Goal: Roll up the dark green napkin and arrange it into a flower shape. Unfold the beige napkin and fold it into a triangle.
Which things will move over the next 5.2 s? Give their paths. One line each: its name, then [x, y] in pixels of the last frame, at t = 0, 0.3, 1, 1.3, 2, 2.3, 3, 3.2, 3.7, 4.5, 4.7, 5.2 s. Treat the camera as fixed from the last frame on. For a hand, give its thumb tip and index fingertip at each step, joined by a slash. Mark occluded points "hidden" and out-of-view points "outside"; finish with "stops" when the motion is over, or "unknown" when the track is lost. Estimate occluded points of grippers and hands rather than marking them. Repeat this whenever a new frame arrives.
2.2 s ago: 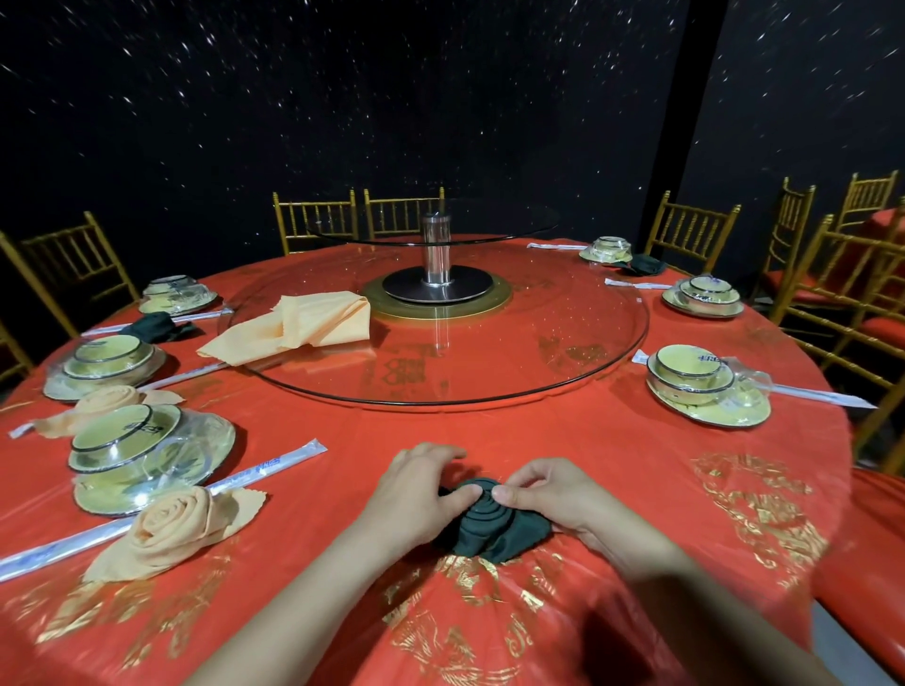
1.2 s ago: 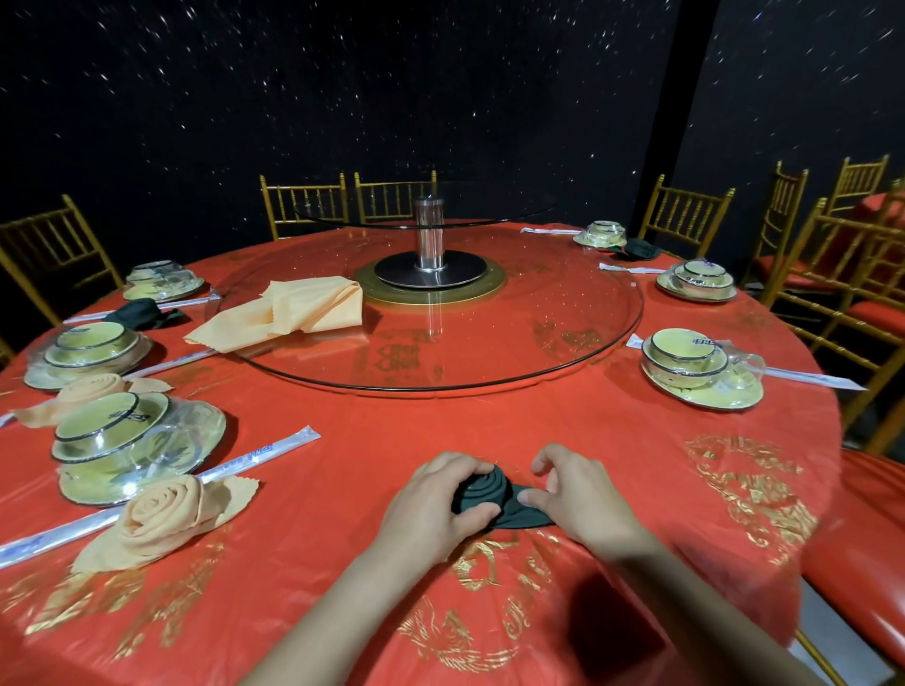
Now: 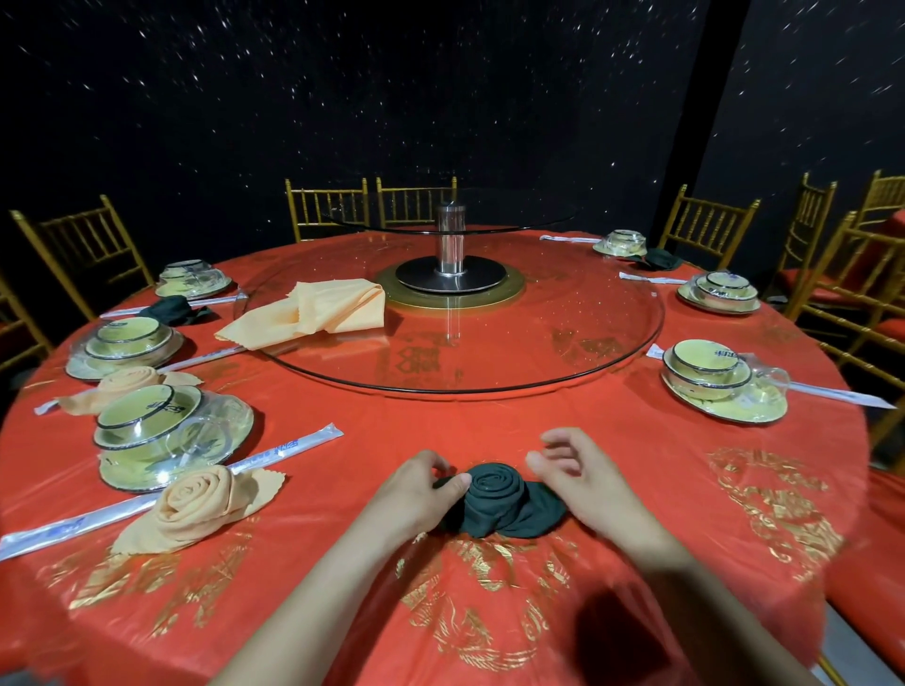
dark green rose-folded napkin: [499, 502] [495, 500] [493, 496] [551, 459] [745, 315] [732, 327] [730, 331] [724, 330] [712, 331] stops
left hand: [467, 470]/[449, 467] [479, 480]/[462, 470] [483, 469]/[464, 460] [543, 433]/[520, 425] [753, 292]/[715, 307] [729, 311]/[705, 314] [719, 321]/[716, 313] [715, 321]/[715, 315] [680, 308]/[675, 304] [371, 322]/[356, 308] [323, 323]/[299, 312] [328, 313]/[305, 303]
right hand: [529, 459]/[538, 459] [502, 464]/[525, 473] [501, 465]/[518, 466] [563, 431]/[576, 432] [759, 298]/[775, 307] [742, 313]/[759, 323] [748, 324]/[752, 322] [732, 325]/[730, 317] [736, 306]/[730, 296] [488, 334]/[481, 308] [438, 333]/[430, 306] [444, 332]/[439, 303]

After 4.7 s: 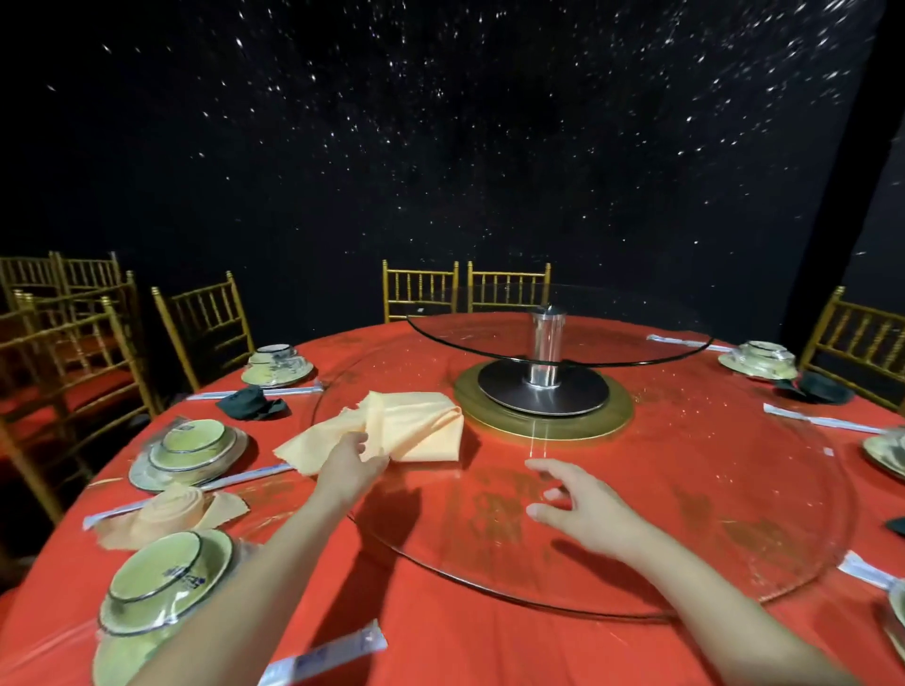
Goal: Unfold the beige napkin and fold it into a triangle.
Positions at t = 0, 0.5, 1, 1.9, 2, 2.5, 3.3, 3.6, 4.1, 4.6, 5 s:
beige cloth napkin: [379, 429] [381, 427] [420, 475] [423, 575] [422, 573] [481, 625] outside outside outside outside outside
left hand: [386, 458]/[363, 437] [396, 438]/[373, 421] [500, 498]/[477, 440] [407, 634]/[393, 590] [421, 661]/[408, 606] [409, 524]/[430, 531] outside/[215, 589] outside/[261, 639] [419, 641]/[395, 543] [324, 674]/[296, 561] [369, 682]/[311, 594]
right hand: [526, 508]/[519, 463] [533, 501]/[531, 457] [562, 542]/[560, 479] outside/[495, 593] outside/[492, 614] [592, 638]/[589, 653] [574, 652]/[571, 623] [553, 628]/[572, 677] outside [414, 647]/outside [492, 621]/[499, 635]

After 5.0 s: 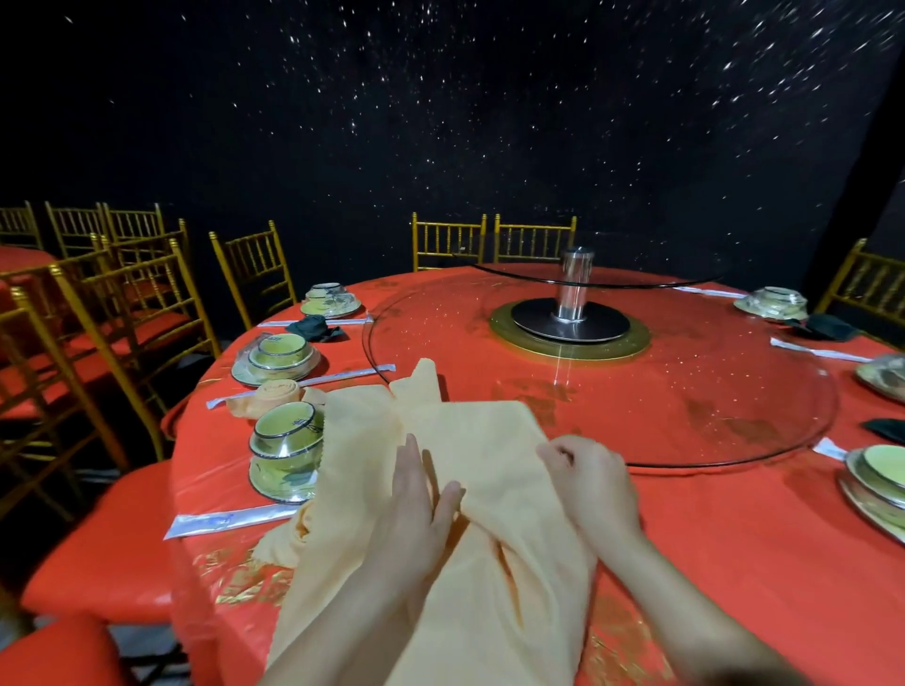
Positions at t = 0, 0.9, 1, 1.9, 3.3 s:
beige cloth napkin: [455, 523] [574, 531] [578, 535] [637, 574] [662, 585]
left hand: [458, 477]/[410, 430] [584, 562]/[546, 497] [575, 565]/[531, 501] [596, 626]/[562, 558] outside/[665, 630]
right hand: [542, 446]/[546, 459] [691, 577]/[658, 523] [687, 594]/[650, 525] [743, 641]/[705, 549] outside

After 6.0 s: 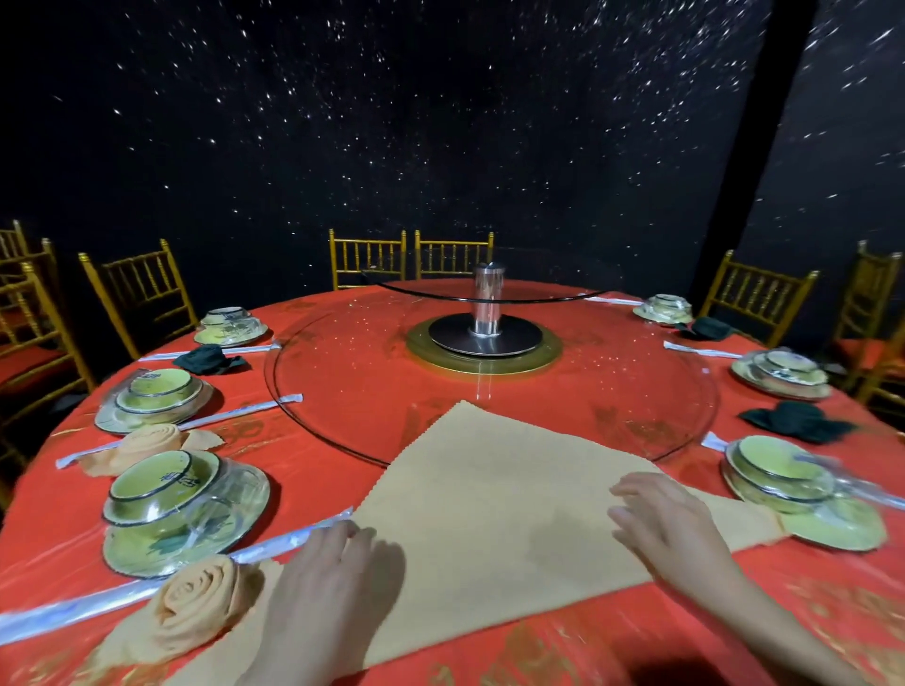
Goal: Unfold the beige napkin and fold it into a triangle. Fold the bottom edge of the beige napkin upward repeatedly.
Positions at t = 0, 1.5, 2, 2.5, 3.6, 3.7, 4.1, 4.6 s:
beige cloth napkin: [488, 530] [526, 607] [525, 589] [524, 579] [523, 564] [520, 563] [510, 564] [510, 564]
left hand: [369, 565]/[373, 549] outside/[451, 605] [553, 674]/[538, 601] [554, 670]/[540, 597] [562, 673]/[548, 596] [561, 671]/[546, 596] outside/[554, 635] outside/[482, 684]
right hand: [612, 506]/[609, 494] outside/[661, 600] [613, 680]/[583, 606] [904, 648]/outside [904, 618]/[873, 572] [853, 635]/[821, 588] outside/[702, 605] outside

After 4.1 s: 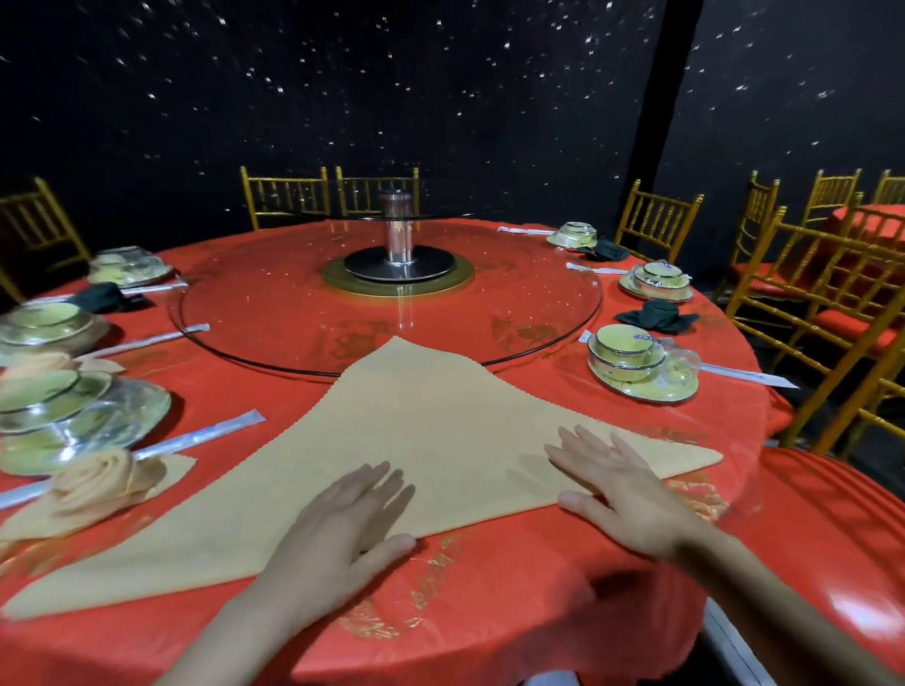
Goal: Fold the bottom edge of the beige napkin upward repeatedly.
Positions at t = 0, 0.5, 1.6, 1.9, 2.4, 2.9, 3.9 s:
left hand: [415, 540]/[412, 473] [325, 591]/[350, 512] [391, 496]/[396, 456] [425, 509]/[417, 458] [429, 519]/[421, 456] [427, 522]/[425, 452] [317, 551]/[322, 551]
right hand: [560, 497]/[531, 440] [420, 559]/[426, 524] [431, 511]/[412, 449] [466, 512]/[447, 451] [571, 486]/[543, 441] [616, 467]/[607, 435] [506, 512]/[510, 521]

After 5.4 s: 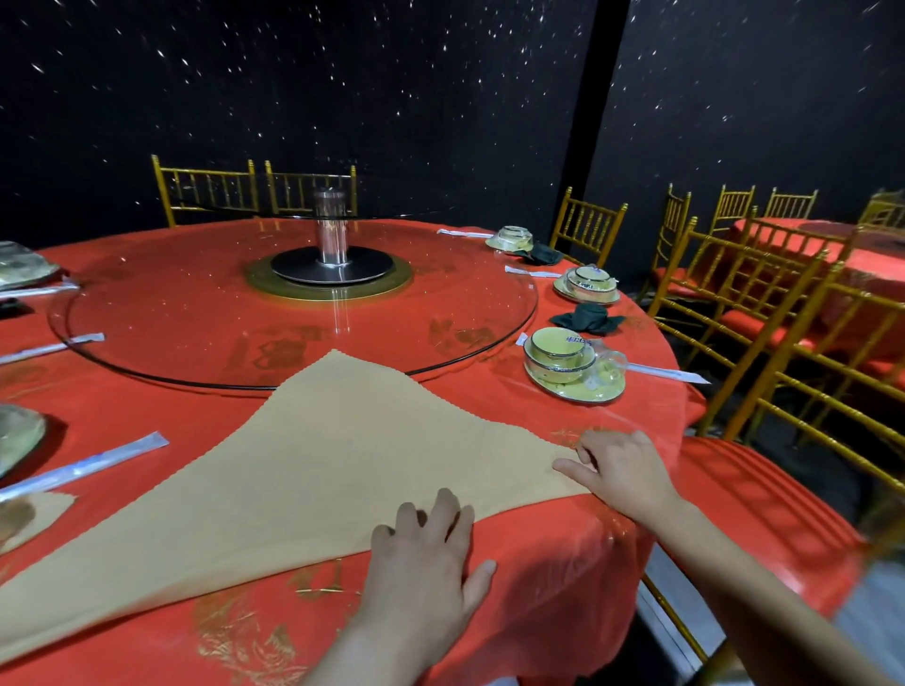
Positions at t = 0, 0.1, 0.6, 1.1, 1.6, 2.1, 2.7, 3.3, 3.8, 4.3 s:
left hand: [487, 569]/[451, 542] [491, 557]/[459, 512] [449, 553]/[445, 490] [308, 604]/[315, 550] [112, 633]/[113, 606] [4, 620]/outside [240, 581]/[243, 586] [224, 549]/[231, 541] [415, 567]/[406, 531] [417, 562]/[400, 551]
right hand: [558, 451]/[591, 460] [574, 442]/[591, 441] [478, 519]/[447, 467] [432, 546]/[396, 473] [359, 578]/[319, 520] [359, 577]/[316, 523] [392, 539]/[385, 520] [418, 504]/[431, 508] [415, 500]/[436, 488] [500, 544]/[483, 466]

